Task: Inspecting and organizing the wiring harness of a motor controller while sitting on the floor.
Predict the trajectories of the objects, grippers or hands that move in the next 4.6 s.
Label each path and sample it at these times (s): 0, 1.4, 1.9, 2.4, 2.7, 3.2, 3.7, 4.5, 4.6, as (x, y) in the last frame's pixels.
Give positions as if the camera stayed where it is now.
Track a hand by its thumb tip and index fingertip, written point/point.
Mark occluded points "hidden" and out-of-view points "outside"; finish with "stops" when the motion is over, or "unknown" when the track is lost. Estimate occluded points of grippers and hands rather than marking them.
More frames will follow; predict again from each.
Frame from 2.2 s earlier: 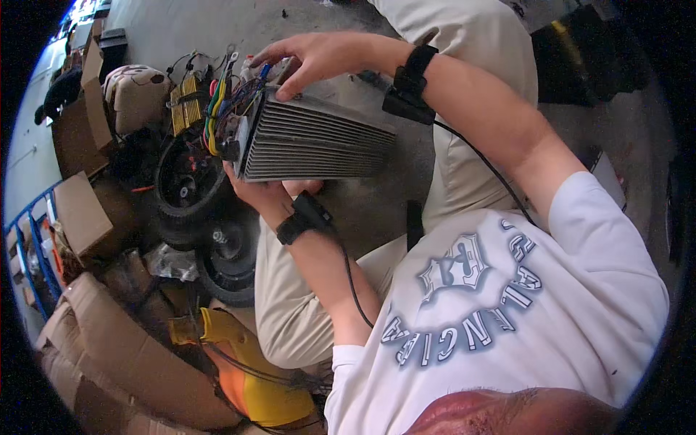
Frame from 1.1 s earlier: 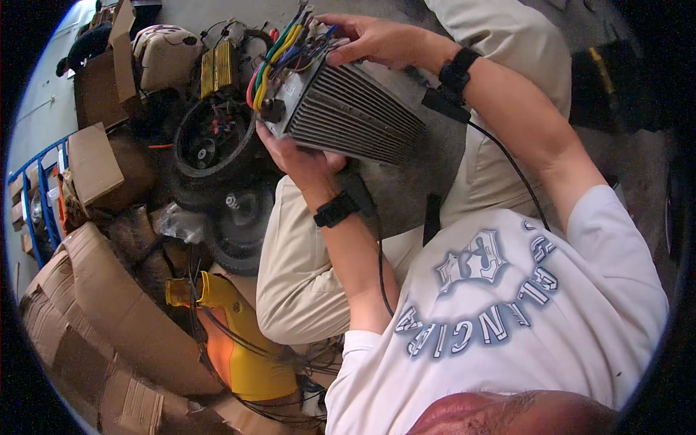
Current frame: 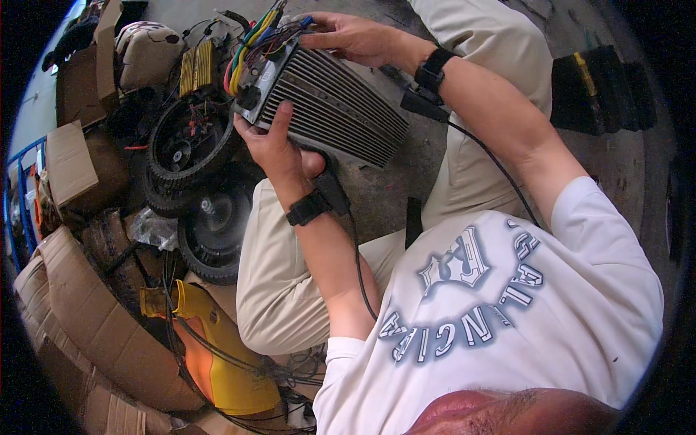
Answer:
finned aluminium motor controller with coloured wires: (320, 100) (313, 102) (311, 99) (319, 86) (315, 96) (325, 111) (344, 150) (358, 157) (358, 158)
left hand: (284, 100)/(248, 96) (289, 103)/(240, 99) (296, 100)/(243, 93) (312, 101)/(247, 87) (322, 109)/(249, 95) (323, 134)/(239, 105) (354, 171)/(277, 138) (368, 174)/(281, 154) (368, 174)/(282, 155)
right hand: (298, 41)/(287, 37) (285, 50)/(288, 34) (287, 42)/(289, 30) (319, 41)/(313, 14) (328, 59)/(301, 32) (351, 89)/(329, 35) (413, 145)/(342, 67) (396, 150)/(342, 87) (397, 151)/(344, 87)

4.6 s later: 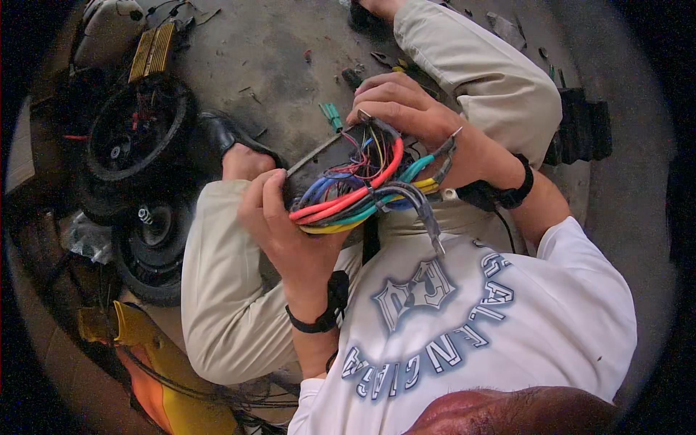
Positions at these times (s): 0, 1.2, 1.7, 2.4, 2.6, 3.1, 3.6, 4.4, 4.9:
finned aluminium motor controller with coloured wires: (353, 183) (317, 131) (312, 126) (310, 131) (311, 130) (317, 139) (309, 135) (316, 163) (311, 171)
left hand: (352, 197)/(278, 170) (324, 147)/(245, 105) (312, 142)/(224, 109) (318, 142)/(227, 113) (320, 143)/(230, 111) (324, 157)/(238, 123) (327, 151)/(204, 133) (340, 153)/(211, 136) (368, 172)/(235, 149)
right hand: (388, 181)/(356, 115) (355, 139)/(320, 54) (345, 132)/(310, 52) (379, 106)/(351, 31) (384, 84)/(365, 37) (373, 64)/(356, 48) (386, 15)/(351, 3) (302, 188)/(308, 138) (327, 177)/(316, 149)

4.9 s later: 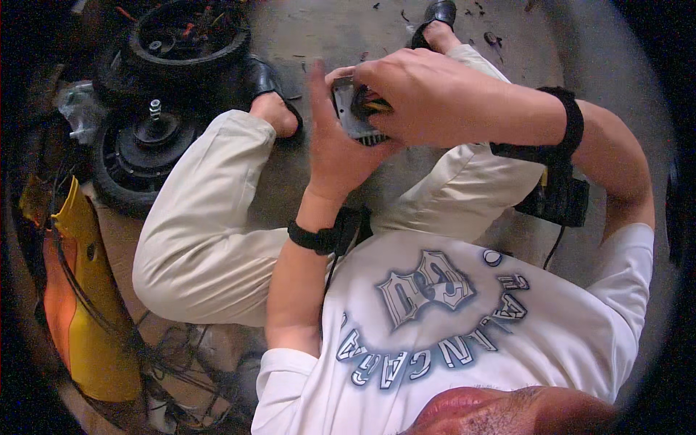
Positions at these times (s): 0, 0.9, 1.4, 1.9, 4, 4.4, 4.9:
finned aluminium motor controller with coloured wires: (368, 111) (396, 138) (388, 143) (384, 140) (382, 130) (380, 136) (382, 125)
left hand: (407, 139)/(313, 60) (421, 165)/(369, 95) (416, 169)/(366, 101) (414, 164)/(360, 98) (410, 161)/(357, 92) (406, 161)/(358, 97) (406, 162)/(359, 84)
right hand: (383, 119)/(380, 96) (402, 143)/(404, 113) (396, 155)/(404, 132) (391, 149)/(407, 130) (394, 144)/(403, 133) (393, 150)/(400, 129) (385, 135)/(404, 117)

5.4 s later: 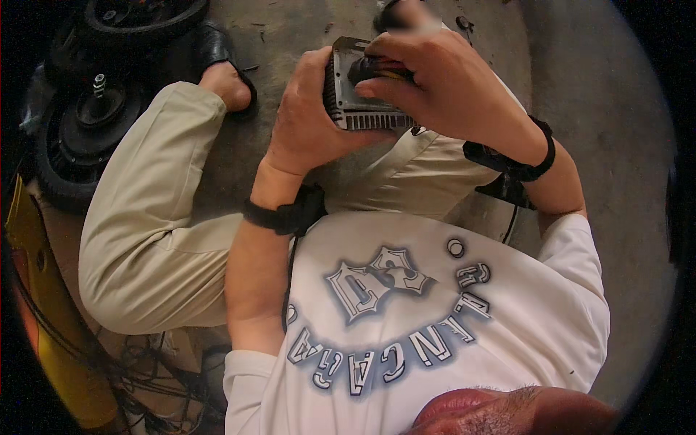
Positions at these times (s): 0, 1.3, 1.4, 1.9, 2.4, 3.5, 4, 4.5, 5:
finned aluminium motor controller with coloured wires: (364, 89) (355, 89) (355, 91) (358, 87) (348, 94) (357, 83) (363, 97) (375, 123) (376, 128)
left hand: (385, 135)/(339, 48) (377, 124)/(335, 46) (376, 126)/(335, 46) (376, 127)/(333, 49) (369, 130)/(325, 53) (344, 121)/(298, 47) (340, 129)/(281, 53) (322, 125)/(308, 79) (310, 137)/(311, 89)
right hand: (368, 86)/(393, 72) (365, 109)/(383, 92) (366, 110)/(383, 93) (372, 96)/(377, 70) (364, 106)/(381, 83) (454, 23)/(431, 22) (500, 96)/(461, 58) (479, 140)/(442, 87) (473, 115)/(427, 81)

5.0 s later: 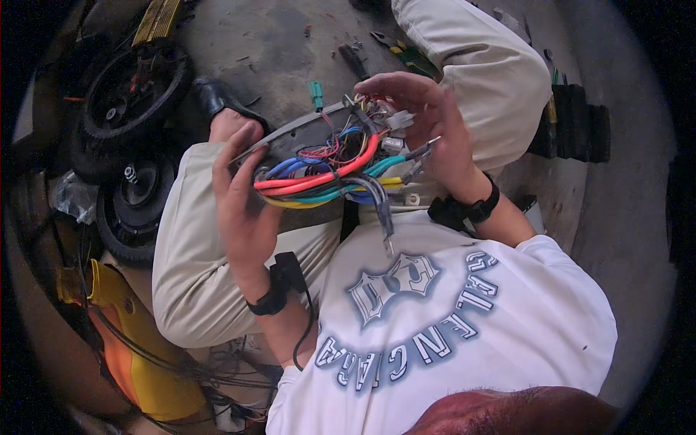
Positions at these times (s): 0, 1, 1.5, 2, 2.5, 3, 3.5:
finned aluminium motor controller with coloured wires: (329, 161) (318, 124) (311, 135) (317, 134) (321, 144) (323, 147) (318, 149)
left hand: (282, 185)/(263, 146) (288, 143)/(250, 125) (292, 148)/(252, 129) (286, 165)/(257, 133) (273, 181)/(260, 133) (274, 185)/(263, 138) (269, 184)/(261, 140)
right hand: (437, 103)/(380, 76) (382, 76)/(372, 58) (360, 201)/(428, 145) (341, 171)/(389, 22) (412, 106)/(337, 71) (351, 90)/(323, 85) (326, 108)/(317, 104)

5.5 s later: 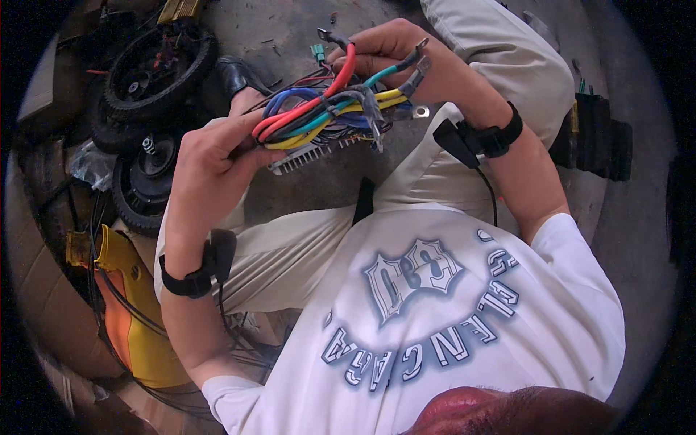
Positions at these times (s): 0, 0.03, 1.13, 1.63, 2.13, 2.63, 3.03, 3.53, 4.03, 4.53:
finned aluminium motor controller with coloured wires: (324, 125) (325, 124) (323, 110) (325, 107) (317, 111) (337, 68) (399, 74) (407, 72) (416, 77) (422, 79)
left hand: (273, 155)/(276, 115) (273, 156)/(276, 113) (290, 124)/(259, 100) (288, 125)/(270, 95) (308, 138)/(241, 89) (372, 95)/(275, 41) (441, 91)/(374, 19) (451, 94)/(392, 21) (454, 100)/(404, 20) (455, 97)/(416, 28)
right hand: (345, 73)/(327, 66) (346, 73)/(330, 67) (340, 64)/(339, 54) (397, 148)/(391, 124) (317, 152)/(300, 136) (346, 68)/(351, 50) (435, 21)/outside (432, 59)/(458, 40) (430, 70)/(460, 50) (446, 79)/(469, 56)

